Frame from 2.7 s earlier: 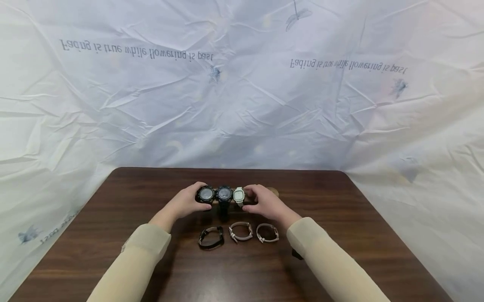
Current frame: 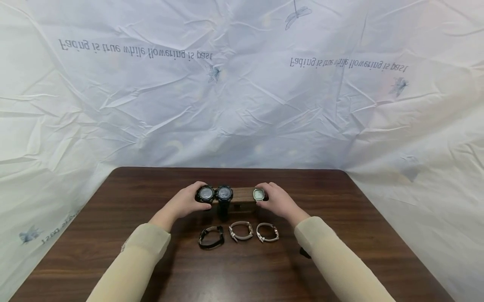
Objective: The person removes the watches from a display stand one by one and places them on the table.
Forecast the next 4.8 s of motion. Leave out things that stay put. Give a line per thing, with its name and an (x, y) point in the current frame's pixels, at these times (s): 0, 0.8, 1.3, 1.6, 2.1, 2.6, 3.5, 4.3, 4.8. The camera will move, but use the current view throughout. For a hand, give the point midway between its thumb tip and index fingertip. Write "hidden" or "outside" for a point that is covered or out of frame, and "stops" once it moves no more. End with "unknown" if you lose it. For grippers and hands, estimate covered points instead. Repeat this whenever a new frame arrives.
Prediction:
pale green digital watch: (259, 195) (269, 195) (271, 195) (271, 194) (276, 194) (278, 197) (272, 210) (266, 228) (267, 234)
right hand: (257, 198) (268, 198) (270, 197) (271, 196) (276, 198) (277, 200) (271, 211) (265, 230) (266, 235)

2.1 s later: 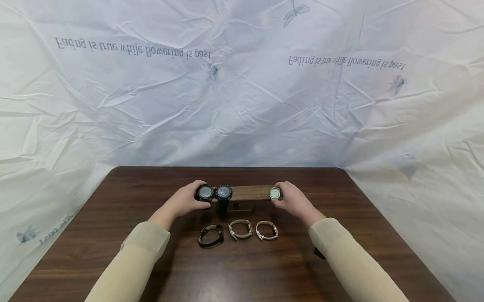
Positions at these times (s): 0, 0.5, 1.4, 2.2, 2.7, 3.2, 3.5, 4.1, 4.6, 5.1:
pale green digital watch: (275, 193) (277, 196) (271, 208) (265, 226) (267, 233) (268, 243) (270, 246) (266, 250) stops
right hand: (275, 196) (276, 199) (270, 210) (264, 228) (266, 234) (270, 243) (276, 245) (278, 252) stops

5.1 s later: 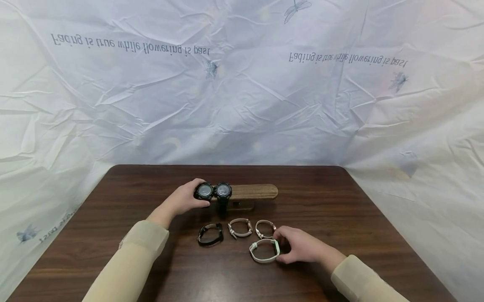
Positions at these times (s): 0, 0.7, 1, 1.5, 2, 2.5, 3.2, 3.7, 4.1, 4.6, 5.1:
black round sports watch: (204, 191) (204, 191) (204, 191) (204, 191) (204, 191) (204, 191) (204, 191) (205, 191) (204, 191) (198, 191) (191, 193)
left hand: (208, 194) (208, 194) (209, 194) (209, 195) (208, 195) (209, 194) (208, 193) (207, 192) (206, 193) (199, 192) (192, 193)
right hand: (278, 252) (276, 223) (277, 208) (273, 193) (262, 192) stops

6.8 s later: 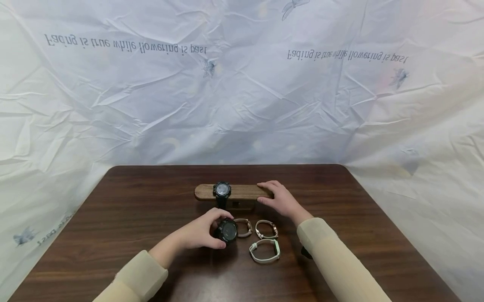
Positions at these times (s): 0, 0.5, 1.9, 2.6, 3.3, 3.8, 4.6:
black round sports watch: (227, 231) (233, 243) (239, 253) stops
left hand: (230, 233) (237, 245) (246, 255) (244, 256) unknown

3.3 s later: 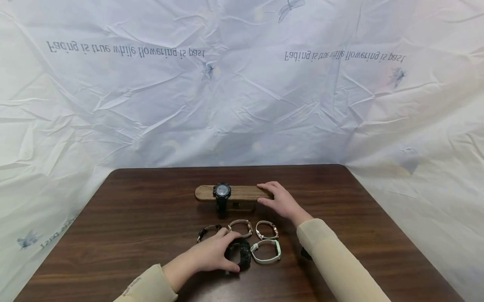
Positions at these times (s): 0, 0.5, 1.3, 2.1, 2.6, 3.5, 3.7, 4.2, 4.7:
black sports watch with bluish dial: (222, 192) (222, 192) (222, 192) (222, 192) (222, 192) (221, 193) (218, 192) (209, 193) (202, 194)

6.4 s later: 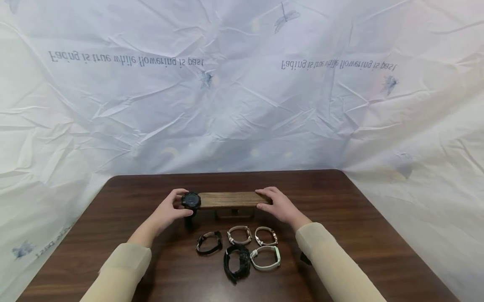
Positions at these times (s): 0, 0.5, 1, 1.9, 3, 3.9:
black sports watch with bluish dial: (191, 202) (191, 210) (196, 224) (208, 249) (206, 265) (209, 265)
left hand: (190, 202) (191, 210) (196, 224) (207, 250) (210, 266) (215, 264)

